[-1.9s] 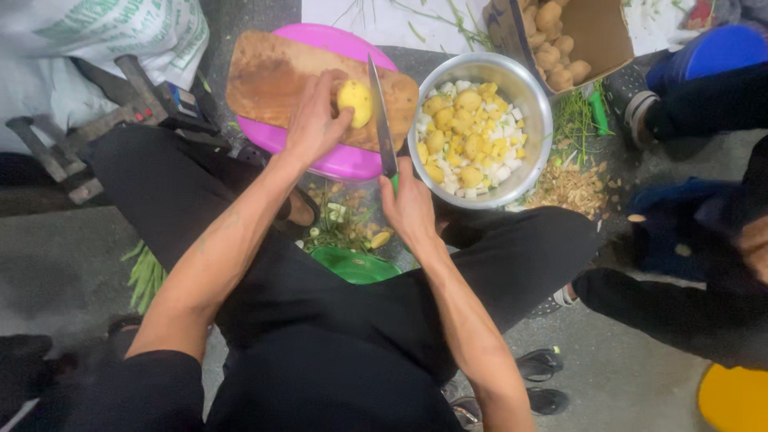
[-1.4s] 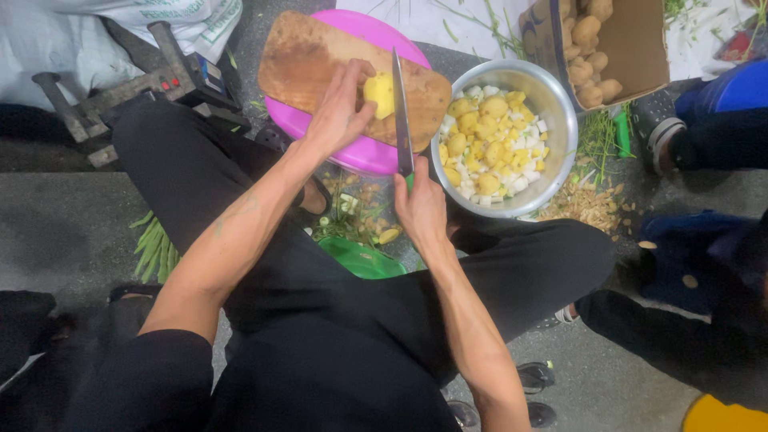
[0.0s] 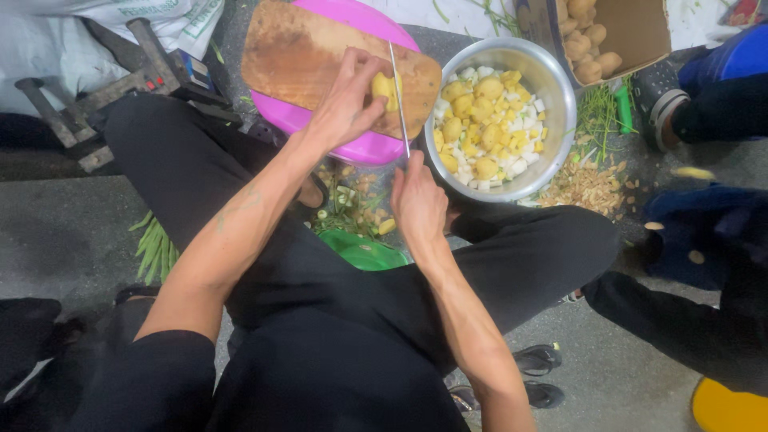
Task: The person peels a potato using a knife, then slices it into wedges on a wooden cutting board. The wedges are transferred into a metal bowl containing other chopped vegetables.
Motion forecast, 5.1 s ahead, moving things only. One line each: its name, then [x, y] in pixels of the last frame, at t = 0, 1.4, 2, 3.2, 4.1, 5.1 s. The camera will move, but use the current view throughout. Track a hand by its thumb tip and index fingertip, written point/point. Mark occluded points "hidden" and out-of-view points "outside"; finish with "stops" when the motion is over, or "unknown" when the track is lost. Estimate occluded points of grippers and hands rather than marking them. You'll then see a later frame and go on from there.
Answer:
right hand: [396, 170]/[412, 163] [395, 146]/[409, 126] [391, 158]/[402, 150] [386, 178]/[401, 169] [387, 153]/[400, 137] [382, 169]/[398, 164]

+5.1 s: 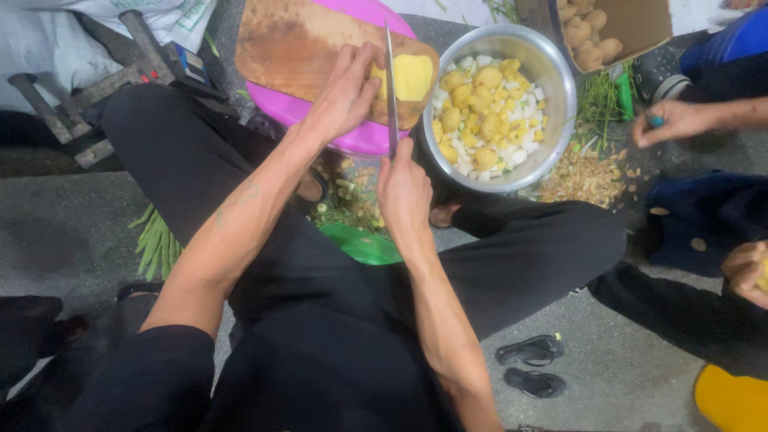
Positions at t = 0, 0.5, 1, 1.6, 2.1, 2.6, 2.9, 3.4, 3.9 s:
green-handled knife: [391, 96] [392, 98] [393, 99] [392, 87] [390, 98] [391, 147] [427, 182] [439, 164] [397, 118]
peeled potato: [378, 80] [381, 80] [381, 79] [380, 73] [382, 76] [389, 75] [402, 81] [387, 84] [374, 95]
left hand: [377, 83]/[383, 60] [376, 81]/[383, 59] [377, 80]/[383, 57] [376, 80]/[380, 56] [375, 87]/[381, 54] [397, 103]/[395, 48] [403, 107]/[413, 58] [385, 105]/[404, 53] [361, 116]/[377, 78]
right hand: [384, 156]/[400, 151] [384, 156]/[401, 151] [387, 160]/[402, 153] [393, 150]/[406, 139] [393, 139]/[403, 124] [391, 204]/[404, 190] [416, 235]/[432, 228] [424, 212]/[442, 205] [397, 170]/[412, 161]

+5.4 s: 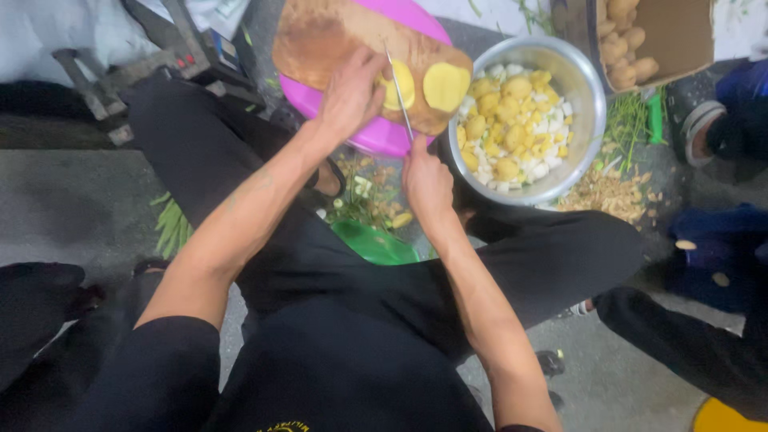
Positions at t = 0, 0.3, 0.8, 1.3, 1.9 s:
green-handled knife: [402, 106] [409, 108] [433, 121] stops
peeled potato: [395, 88] [398, 87] [397, 96] [409, 96] [413, 104]
left hand: [378, 88]/[386, 69] [379, 98]/[387, 73] [376, 102]/[409, 77] [392, 112]/[413, 73] [398, 122]/[423, 82]
right hand: [406, 156]/[419, 143] [413, 158]/[426, 144] [425, 168]/[442, 160] [422, 174]/[440, 171] [423, 175]/[440, 172]

